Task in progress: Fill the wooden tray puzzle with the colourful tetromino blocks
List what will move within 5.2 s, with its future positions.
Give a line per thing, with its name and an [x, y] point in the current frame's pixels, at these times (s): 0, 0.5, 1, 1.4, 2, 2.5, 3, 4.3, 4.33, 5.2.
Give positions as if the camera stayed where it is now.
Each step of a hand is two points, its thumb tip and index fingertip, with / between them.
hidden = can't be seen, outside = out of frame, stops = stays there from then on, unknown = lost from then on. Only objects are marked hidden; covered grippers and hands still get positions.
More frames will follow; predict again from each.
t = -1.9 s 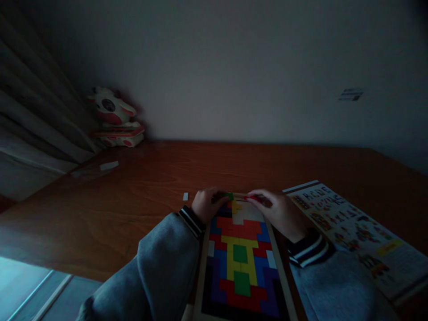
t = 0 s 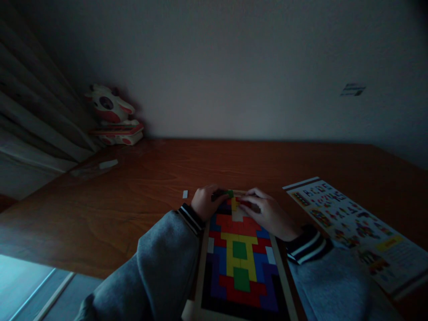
green square block: hidden hidden [238, 197] [240, 197] [237, 217] stops
green square block: [229, 193] [229, 194] [230, 194] [231, 194] [232, 194] [237, 195] [238, 198] [233, 195] stops
small white block: hidden hidden hidden hidden hidden hidden [241, 199] [245, 207] stops
left hand: [228, 195]/[228, 193] [227, 196]/[228, 192] [235, 201]/[237, 195] [234, 199]/[236, 193] [230, 195]/[230, 193] [232, 196]/[234, 193] [236, 201]/[238, 196] [231, 198]/[231, 194] stops
right hand: [241, 206]/[236, 201] [242, 211]/[238, 201] [240, 203]/[237, 196] [245, 197]/[242, 195] [237, 213]/[240, 212] [249, 194]/[246, 194] [243, 200]/[239, 199] [247, 203]/[248, 209] [246, 204]/[248, 209] [243, 207]/[246, 205]

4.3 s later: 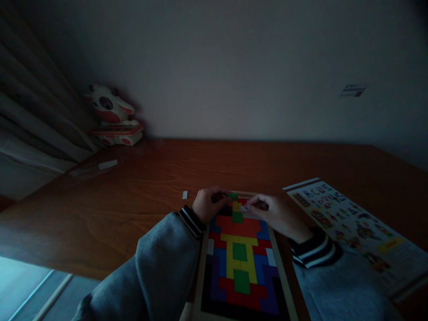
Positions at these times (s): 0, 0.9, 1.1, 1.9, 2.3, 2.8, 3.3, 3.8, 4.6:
right hand: [246, 205]/[248, 210] [243, 208]/[246, 206] [243, 207]/[247, 207] [248, 196]/[244, 198] [250, 200]/[249, 195] [248, 200]/[246, 196] [242, 214]/[235, 210] [249, 202]/[240, 197] [247, 202]/[247, 198]

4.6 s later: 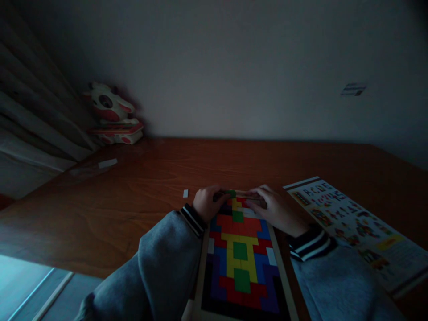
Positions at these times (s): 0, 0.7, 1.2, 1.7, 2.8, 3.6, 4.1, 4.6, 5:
green square block: [231, 193] [232, 194] [234, 193] [237, 194] [262, 178] [257, 180] [255, 181] [244, 180] [241, 189]
small white block: [186, 193] [186, 193] [186, 193] [186, 193] hidden hidden [203, 197] [233, 180] [239, 194]
left hand: [229, 195]/[229, 194] [229, 196]/[229, 194] [231, 195]/[230, 194] [236, 199]/[236, 195] [207, 194]/[211, 190] [202, 202]/[209, 197] [204, 199]/[205, 195] [237, 187]/[232, 181] [241, 203]/[240, 189]
right hand: [248, 201]/[247, 197] [243, 207]/[246, 196] [251, 192]/[248, 190] [244, 200]/[240, 196] [265, 181]/[264, 181] [261, 183]/[260, 183] [258, 184]/[258, 184] [248, 184]/[245, 178] [246, 194]/[243, 188]

